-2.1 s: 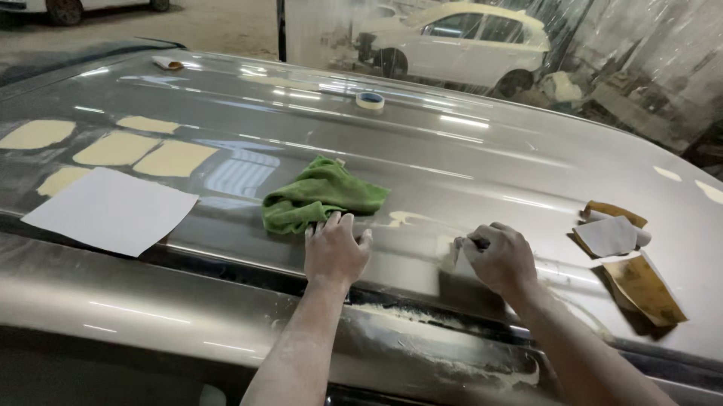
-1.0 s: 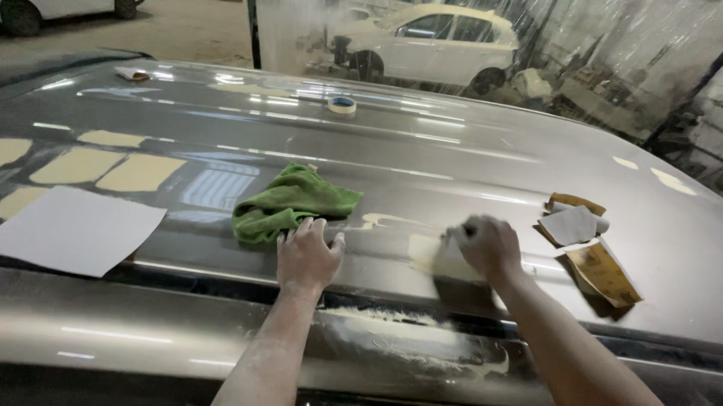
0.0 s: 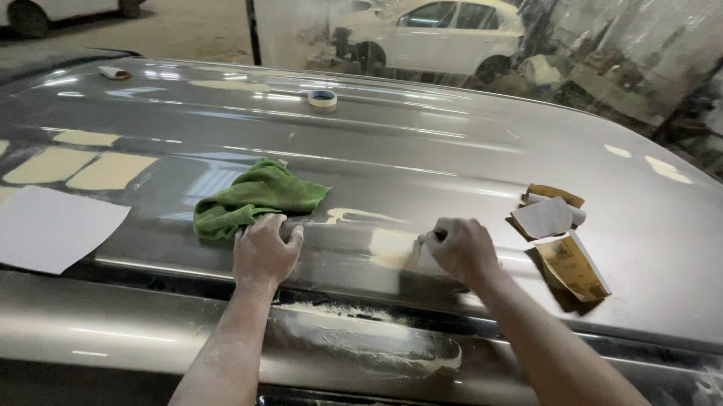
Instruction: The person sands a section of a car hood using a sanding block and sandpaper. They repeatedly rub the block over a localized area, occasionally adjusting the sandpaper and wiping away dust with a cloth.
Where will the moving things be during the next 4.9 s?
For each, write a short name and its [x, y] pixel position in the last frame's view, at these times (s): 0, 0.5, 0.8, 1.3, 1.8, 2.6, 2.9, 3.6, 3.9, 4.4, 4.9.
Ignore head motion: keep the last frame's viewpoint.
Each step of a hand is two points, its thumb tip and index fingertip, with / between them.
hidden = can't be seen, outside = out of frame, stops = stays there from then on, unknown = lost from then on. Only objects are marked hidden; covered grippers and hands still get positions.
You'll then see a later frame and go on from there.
sanding block wrapped in white sandpaper: [435, 251] [509, 229] [503, 221] [490, 217] [477, 215] [494, 218] [504, 224] [392, 250] [403, 250] [404, 251] [403, 243]
left hand: [299, 228]/[285, 219] [294, 226]/[278, 215] [418, 266]/[380, 227] [464, 295]/[445, 262] [410, 252]/[371, 223] [282, 252]/[232, 235] [286, 253]/[243, 230] [328, 252]/[305, 222] [335, 252]/[311, 223] [340, 252]/[316, 224] [340, 252]/[318, 224]
right hand: [433, 236]/[440, 249] [528, 206]/[505, 216] [523, 193]/[503, 192] [509, 193]/[490, 186] [497, 193]/[476, 186] [511, 197]/[492, 190] [526, 196]/[500, 192] [381, 225]/[391, 229] [391, 258]/[397, 235] [387, 239]/[396, 232] [387, 235]/[401, 231]

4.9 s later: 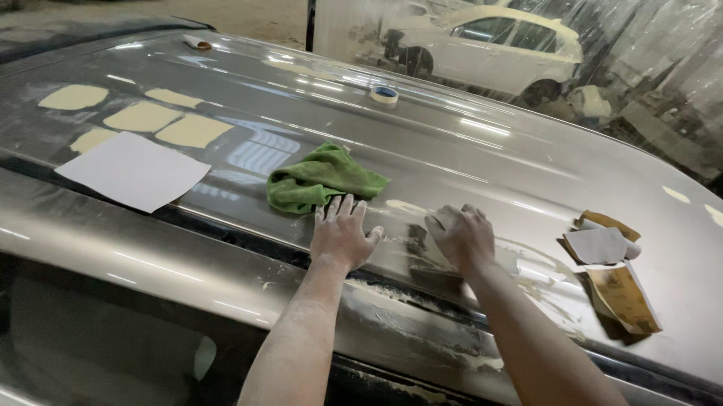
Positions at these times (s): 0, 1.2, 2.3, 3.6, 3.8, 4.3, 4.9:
sanding block wrapped in white sandpaper: [442, 235] [443, 234] [454, 255] [484, 253] [482, 244] [487, 252] [489, 259]
right hand: [428, 223]/[441, 222] [427, 227]/[441, 220] [439, 260]/[446, 243] [469, 247]/[470, 240] [474, 230]/[481, 230] [485, 237]/[485, 239] [482, 248]/[479, 244]

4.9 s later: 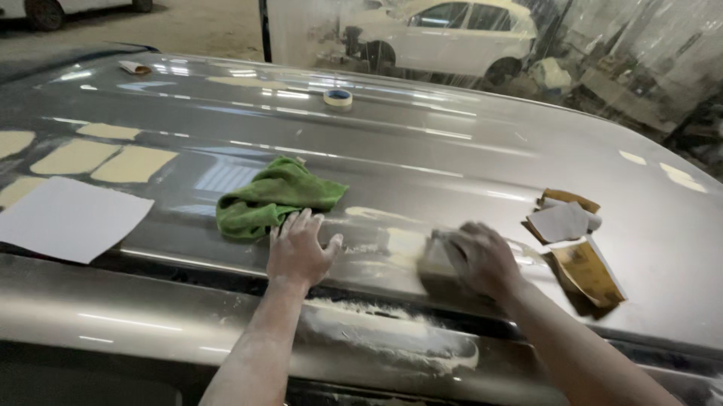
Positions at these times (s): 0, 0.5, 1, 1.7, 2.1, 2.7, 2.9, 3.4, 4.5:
sanding block wrapped in white sandpaper: [454, 253] [477, 256] [547, 259] [537, 253] [533, 250] [525, 246] stops
left hand: [338, 237]/[318, 213] [335, 236]/[318, 214] [397, 268]/[371, 226] [462, 285]/[431, 233] [412, 263]/[375, 219] [508, 325]/[461, 255] [506, 305]/[471, 247] [415, 251]/[366, 217] [377, 249]/[346, 212]
right hand: [445, 242]/[443, 238] [473, 245]/[464, 253] [566, 232]/[538, 227] [559, 229]/[529, 222] [557, 228]/[526, 220] [554, 222]/[520, 217] [550, 222]/[518, 215] [543, 221]/[513, 214] [567, 227]/[516, 218]

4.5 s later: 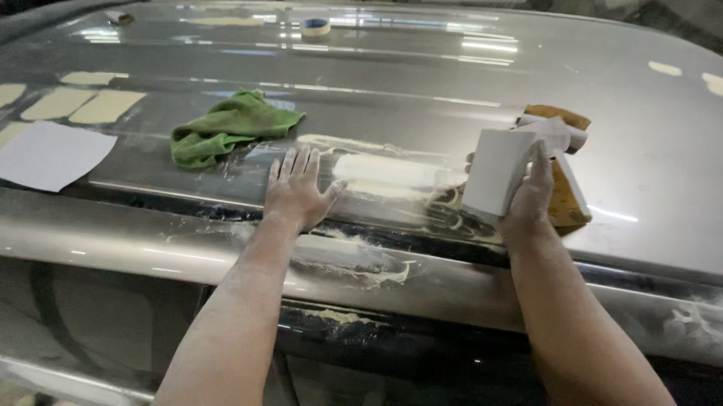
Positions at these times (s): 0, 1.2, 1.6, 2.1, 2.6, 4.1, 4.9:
sanding block wrapped in white sandpaper: [498, 173] [427, 169] [429, 160] [447, 178] [450, 190] [415, 169] [397, 166]
left hand: [345, 181]/[315, 145] [352, 181]/[334, 149] stops
right hand: [548, 141]/[499, 140] [422, 146]/[430, 164] [429, 142]/[432, 154] [439, 162]/[448, 173] [448, 167]/[452, 170] [415, 148]/[423, 155] [395, 146]/[402, 151]

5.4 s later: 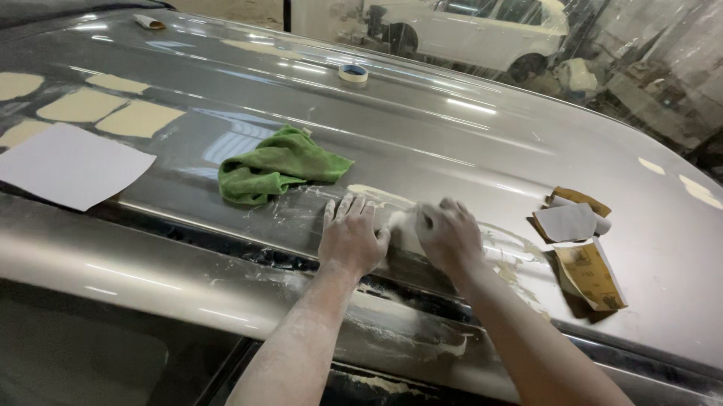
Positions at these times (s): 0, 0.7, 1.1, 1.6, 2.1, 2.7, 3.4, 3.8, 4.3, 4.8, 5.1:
sanding block wrapped in white sandpaper: [416, 229] [452, 228] [463, 232] [463, 236] [522, 240] [510, 226] [519, 227] [529, 228] [439, 239] [441, 239] [436, 235]
left hand: [384, 227]/[371, 202] [379, 226]/[369, 200] [382, 227]/[370, 201] [381, 227]/[370, 203] [374, 227]/[367, 198] [494, 288]/[455, 230] [363, 219]/[326, 187] [309, 208]/[263, 176] [318, 197]/[282, 178] [325, 196]/[294, 177] [328, 197]/[297, 178]
right hand: [421, 214]/[425, 218] [452, 214]/[457, 216] [463, 218]/[471, 225] [463, 214]/[467, 221] [542, 211]/[516, 214] [536, 209]/[506, 201] [543, 204]/[510, 198] [557, 201]/[520, 197] [431, 233]/[426, 225] [427, 228]/[429, 225] [424, 226]/[425, 222]

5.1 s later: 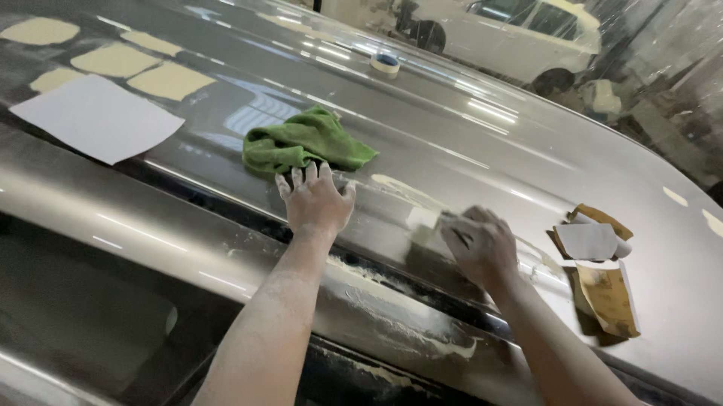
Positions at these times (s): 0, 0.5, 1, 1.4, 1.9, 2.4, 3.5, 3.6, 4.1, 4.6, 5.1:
sanding block wrapped in white sandpaper: [455, 238] [446, 237] [416, 215] [414, 215] [455, 240] [461, 240] [428, 232] [425, 235] [416, 221] [433, 236] [447, 238]
right hand: [444, 227]/[445, 224] [432, 225]/[432, 223] [418, 213]/[419, 209] [414, 212]/[413, 207] [438, 224]/[436, 221] [446, 232]/[445, 230] [416, 218]/[415, 216] [419, 223]/[416, 218] [419, 220]/[418, 214] [423, 226]/[424, 219] [441, 232]/[438, 229]

